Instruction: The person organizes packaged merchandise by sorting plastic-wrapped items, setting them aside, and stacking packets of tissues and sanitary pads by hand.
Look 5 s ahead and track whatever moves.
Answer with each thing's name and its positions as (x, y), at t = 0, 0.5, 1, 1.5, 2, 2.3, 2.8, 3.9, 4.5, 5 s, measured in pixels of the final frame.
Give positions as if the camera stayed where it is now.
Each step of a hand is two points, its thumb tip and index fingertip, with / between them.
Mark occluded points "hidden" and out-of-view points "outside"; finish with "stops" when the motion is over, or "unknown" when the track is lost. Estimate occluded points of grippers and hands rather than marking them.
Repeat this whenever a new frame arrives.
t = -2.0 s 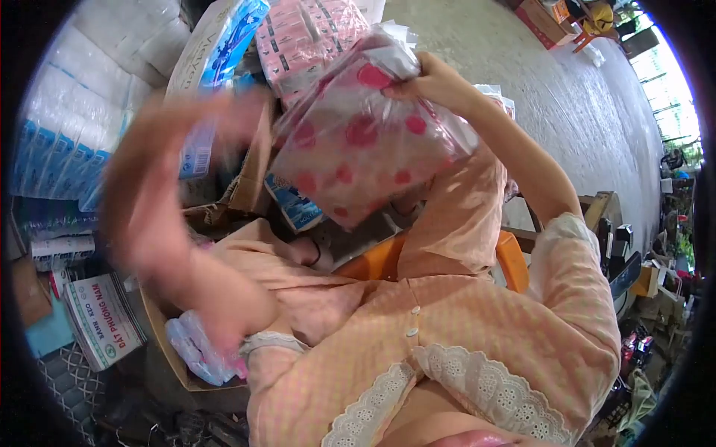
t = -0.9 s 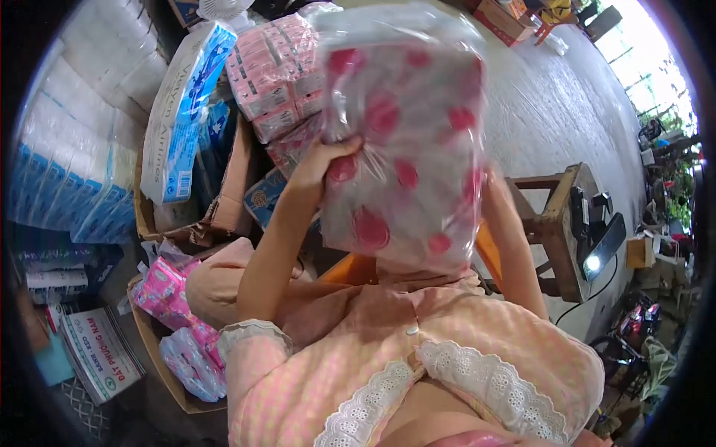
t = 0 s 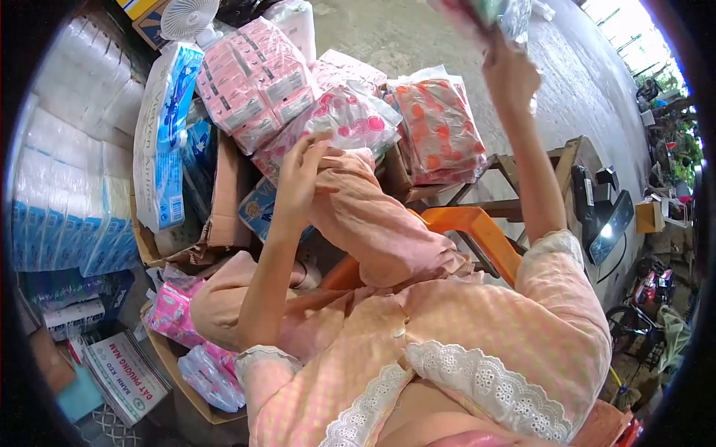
bundle of pink-dotted and green raincoat packets: (487, 16) (456, 115) (453, 120) (452, 120) (448, 119) (448, 120) (441, 120) (431, 93) stops
bundle of pink-dotted raincoat packets: (341, 126) (341, 126) (341, 126) (341, 126) (341, 126) (341, 126) (341, 126) (341, 126) (317, 128) (312, 135)
left hand: (323, 142)/(333, 137) (328, 138)/(341, 132) (330, 138)/(345, 132) (331, 140)/(346, 132) (333, 137)/(349, 131) (329, 139)/(345, 133) (323, 137)/(337, 129) (284, 169)/(291, 178) (287, 169)/(295, 175) (300, 170)/(298, 172)
right hand: (495, 53)/(498, 35) (433, 148)/(446, 125) (423, 123)/(444, 104) (417, 152)/(422, 113) (407, 137)/(413, 107) (470, 111)/(498, 111) (471, 128)/(483, 135) (352, 74)/(366, 53) (339, 134)/(352, 128) (332, 136)/(347, 123)

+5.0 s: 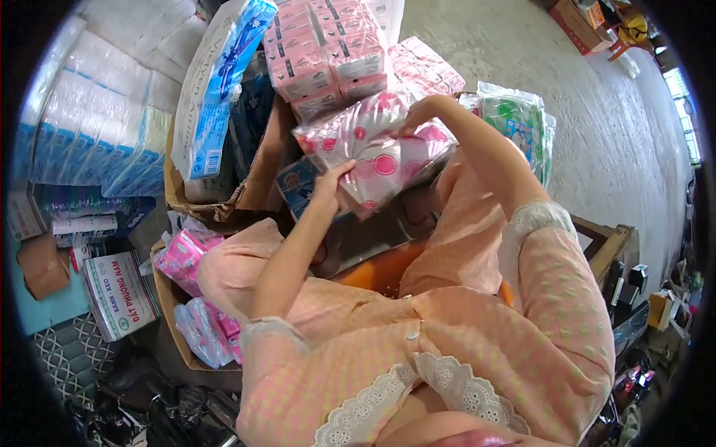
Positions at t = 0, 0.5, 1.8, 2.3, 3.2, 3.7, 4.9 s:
bundle of pink-dotted raincoat packets: (378, 148) (323, 201) (294, 162) (282, 167) (290, 148) (285, 150) (370, 182)
left hand: (352, 162)/(349, 162) (309, 183)/(303, 166) (310, 171)/(296, 143) (308, 168)/(290, 139) (310, 172)/(289, 139) (316, 176)/(296, 144) (253, 139)/(288, 125)
right hand: (395, 136)/(414, 125) (368, 167)/(332, 88) (362, 124)/(350, 110) (365, 134)/(350, 115) (369, 140)/(353, 115) (372, 144)/(354, 117) (384, 139)/(376, 128)

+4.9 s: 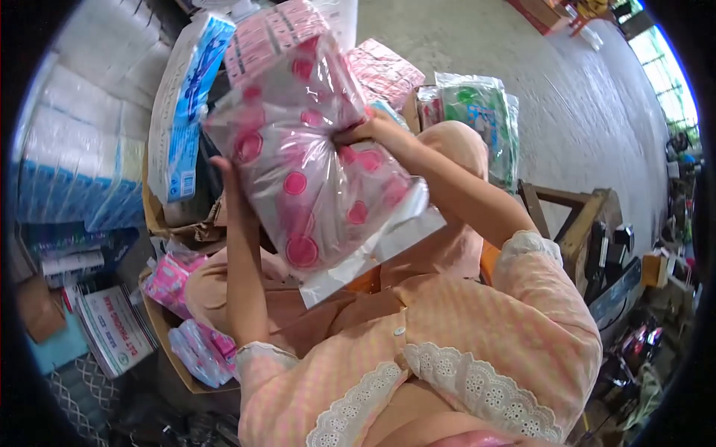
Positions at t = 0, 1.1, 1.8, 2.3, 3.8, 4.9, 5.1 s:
bundle of pink-dotted raincoat packets: (317, 168) (471, 128) (473, 120) (489, 144) (489, 145) (483, 135) (483, 135)
left hand: (220, 154)/(253, 137) (246, 166)/(252, 156) stops
right hand: (343, 137)/(334, 129) (501, 137)/(507, 135) (507, 121)/(507, 126) (522, 153)/(525, 157) (466, 131)/(481, 114) (465, 128)/(481, 110) (454, 89)/(473, 73)

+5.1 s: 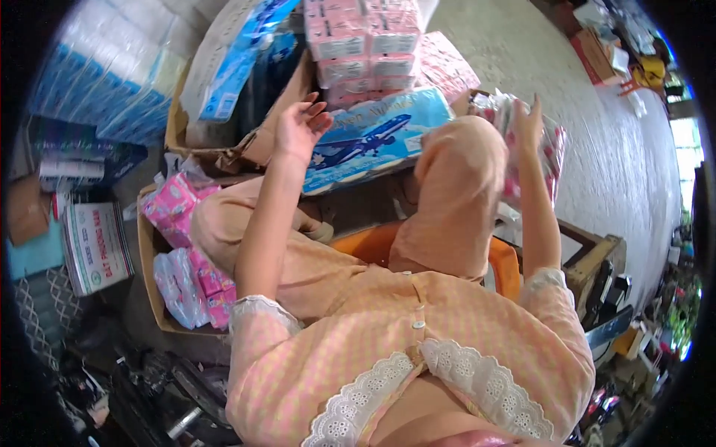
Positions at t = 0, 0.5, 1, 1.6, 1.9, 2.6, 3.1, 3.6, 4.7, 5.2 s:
blue and white toilet paper pack: (233, 47) (243, 37) (248, 37) (228, 61) (224, 63) (238, 61) stops
blue and white toilet paper pack: (369, 140) (369, 140) (369, 140) (369, 140) (369, 140) (364, 140) (368, 138) (373, 161) (241, 25) (210, 63)
left hand: (306, 104)/(314, 96) (245, 73)/(227, 67) (219, 75)/(211, 77) (233, 96)/(227, 97) (240, 112)/(239, 115) (350, 186)/(344, 184) (346, 162)/(343, 163) (374, 156)/(349, 123) (242, 59)/(160, 57) (221, 78)/(175, 72)
right hand: (517, 100)/(536, 93) (374, 52)/(362, 53) (367, 49)/(352, 52) (349, 65)/(337, 70) (357, 68)/(348, 73) (397, 61)/(389, 63) (409, 52)/(398, 51) (434, 50)/(434, 45) (480, 45)/(472, 36) (463, 42)/(451, 34)

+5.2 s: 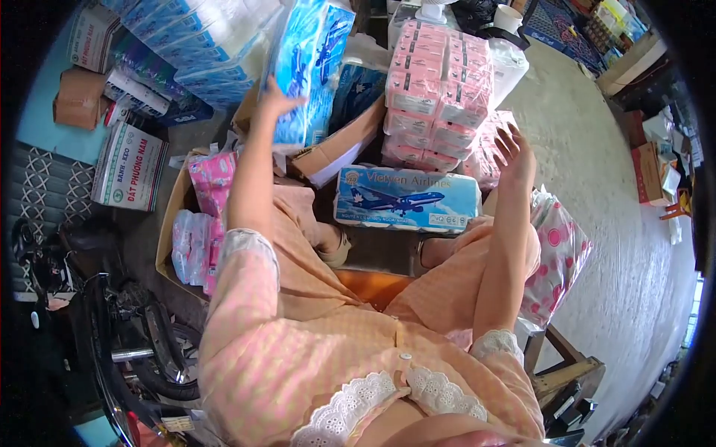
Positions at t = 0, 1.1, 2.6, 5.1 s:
blue and white toilet paper pack: (407, 200) (409, 198) (373, 101) (354, 72)
left hand: (301, 89)/(264, 65) (369, 167)/(364, 139) (334, 109)/(347, 89) unknown
right hand: (518, 137)/(511, 124) (431, 212)/(416, 216) (466, 120)/(463, 108) unknown

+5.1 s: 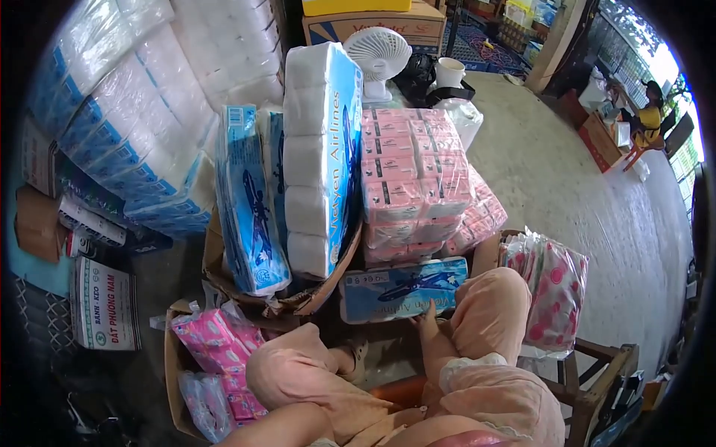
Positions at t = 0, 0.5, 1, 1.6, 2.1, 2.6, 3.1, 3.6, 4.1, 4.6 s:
blue and white toilet paper pack: hidden hidden (400, 291) (398, 298) (390, 313) (393, 301) (393, 297) (417, 278) (292, 307) (304, 147)

